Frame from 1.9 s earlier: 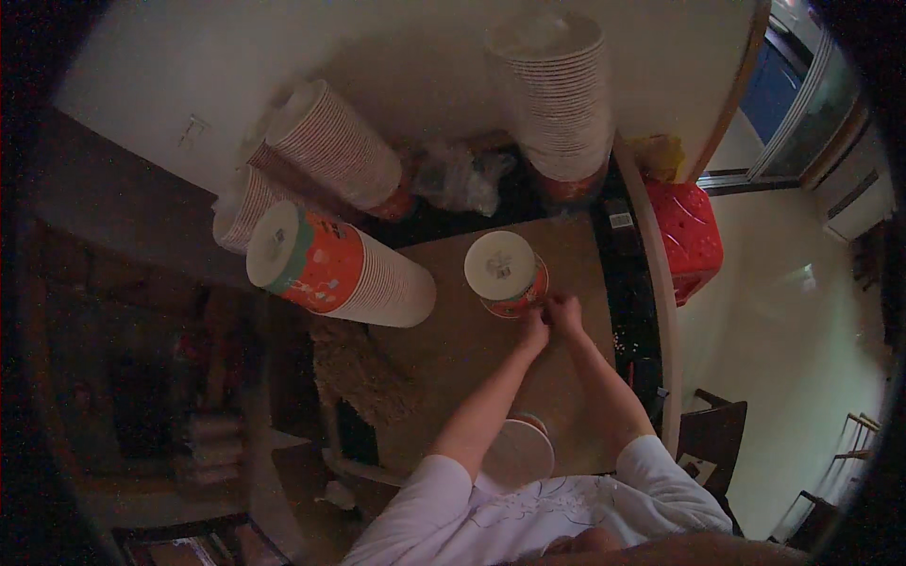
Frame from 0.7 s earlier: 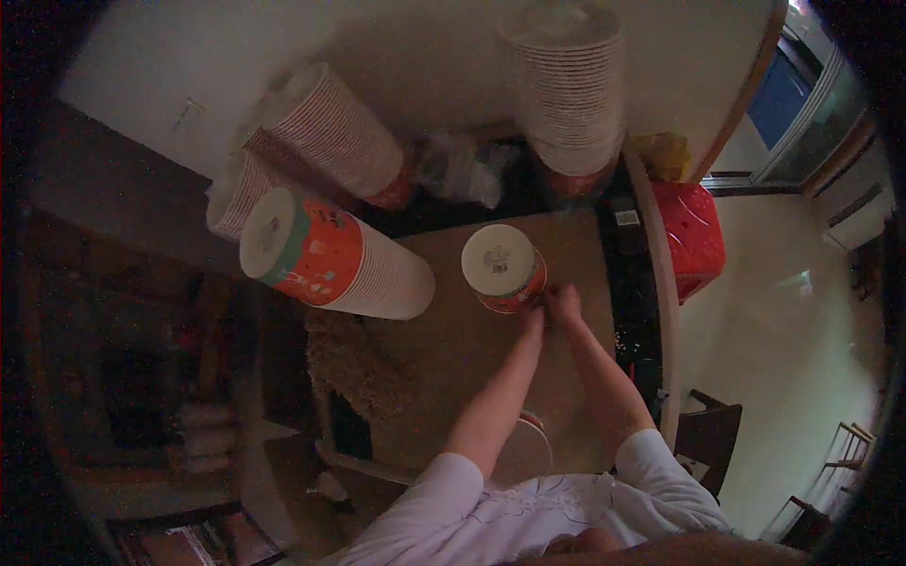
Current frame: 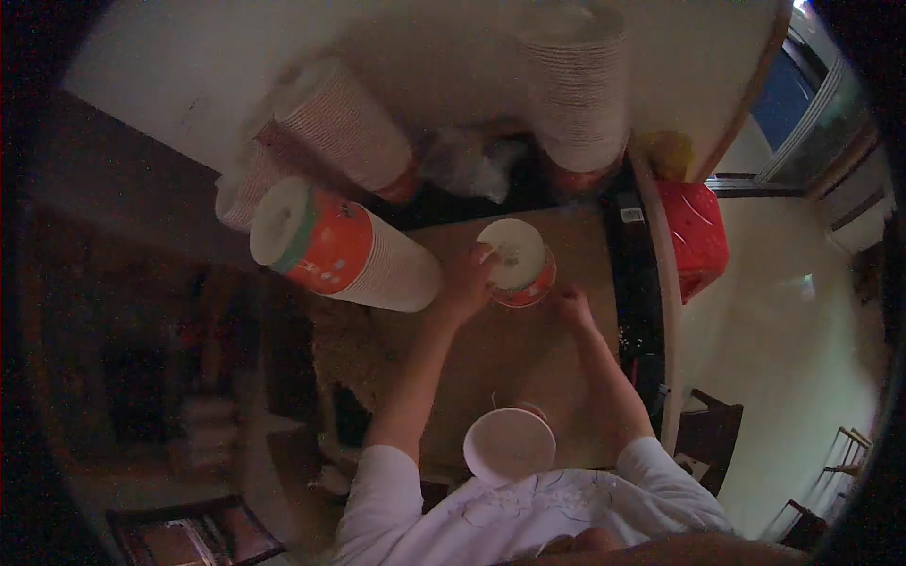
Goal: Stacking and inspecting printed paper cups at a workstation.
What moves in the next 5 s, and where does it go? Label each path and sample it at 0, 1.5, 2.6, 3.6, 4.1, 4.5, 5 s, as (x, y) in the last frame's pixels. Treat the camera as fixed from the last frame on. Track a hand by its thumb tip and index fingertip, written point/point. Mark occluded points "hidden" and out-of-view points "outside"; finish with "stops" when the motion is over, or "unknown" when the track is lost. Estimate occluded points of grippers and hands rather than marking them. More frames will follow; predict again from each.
orange printed paper cup with green band: (515, 263) (515, 288) (480, 287) (454, 301) (431, 299) (409, 300) (406, 298)
left hand: (497, 276)/(494, 264) (518, 328)/(517, 335) (492, 320)/(494, 310) (485, 297)/(482, 295) (456, 297)/(458, 296) (459, 298)/(458, 300) (448, 294)/(451, 293)
right hand: (549, 296)/(547, 298) (533, 327)/(527, 328) (496, 306)/(478, 281) (492, 323)/(466, 294) (472, 323)/(446, 296) (460, 324)/(433, 295) (462, 320)/(438, 292)

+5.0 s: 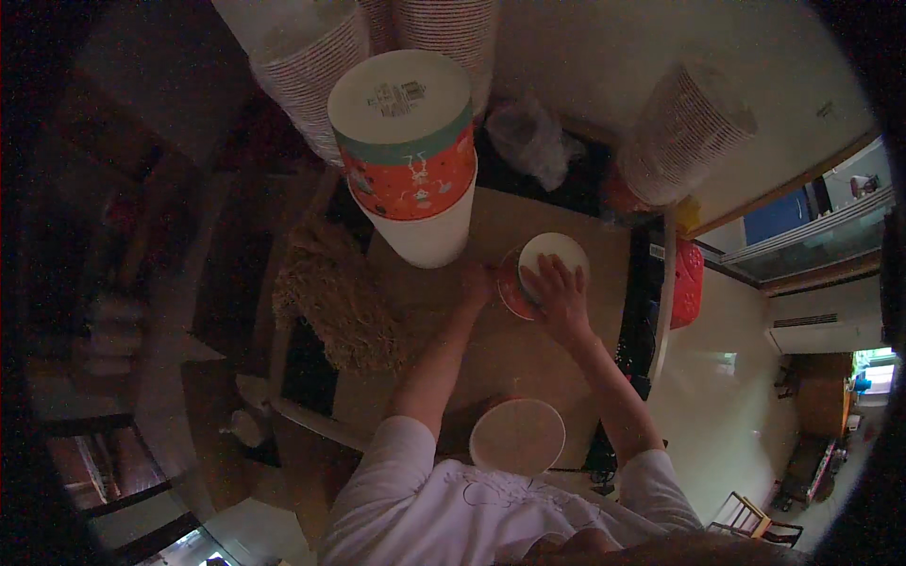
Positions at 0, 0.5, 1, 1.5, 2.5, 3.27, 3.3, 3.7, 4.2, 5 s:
orange printed paper cup with green band: (544, 276) (537, 275) (572, 295) stops
short piece of brown twine: hidden hidden (518, 372) (518, 372) (530, 354) (521, 365) (522, 368) (527, 371) (525, 375) (526, 356)
left hand: (497, 267)/(496, 266) (492, 284)/(487, 275) (474, 345)/(470, 335) (460, 378)/(460, 376) (528, 344)/(524, 342) (522, 376)/(523, 369) (519, 379)/(519, 372) (518, 370)/(515, 367) (519, 375)/(523, 375) (526, 360)/(528, 359)
right hand: (536, 304)/(530, 271) (530, 301)/(527, 270) (563, 333)/(559, 327) (582, 381)/(571, 378) (532, 361)/(538, 357) (526, 348)/(524, 346) (524, 352)/(523, 350) (529, 362)/(526, 362) (528, 361)/(527, 363) (534, 354)/(531, 354)

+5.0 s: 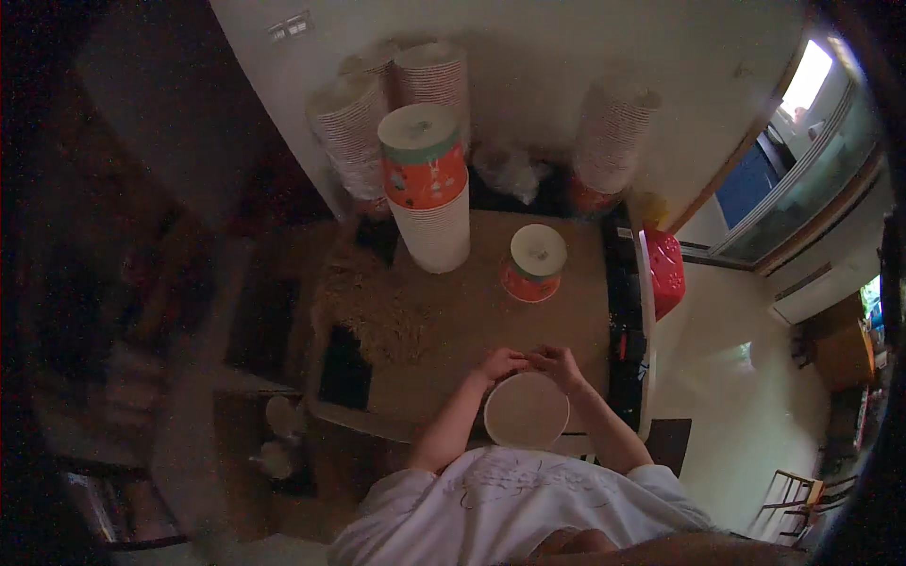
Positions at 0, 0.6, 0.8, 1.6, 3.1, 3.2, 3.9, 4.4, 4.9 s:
left hand: (530, 365)/(532, 365) (526, 367)/(528, 366) (529, 366)/(531, 366) (528, 367)/(529, 369) (530, 366)/(528, 368) (526, 366)/(526, 367) (516, 355)/(514, 354) (523, 365)/(521, 359) (514, 366)/(515, 362)

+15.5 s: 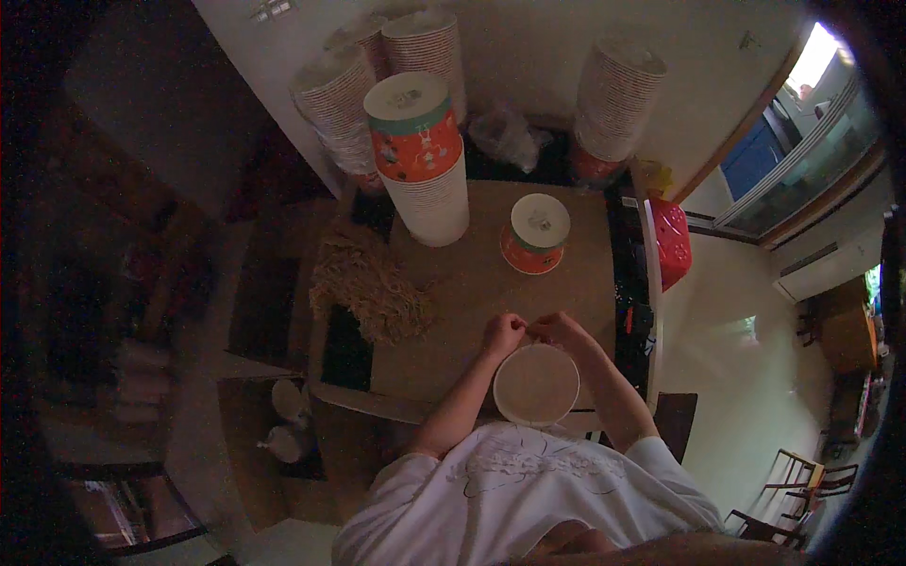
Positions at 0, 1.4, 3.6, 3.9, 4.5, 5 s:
right hand: (533, 330)/(534, 336) (547, 334)/(541, 338) (547, 343)/(542, 342) (545, 338)/(540, 340) (538, 342)/(538, 345) (538, 342)/(537, 345)

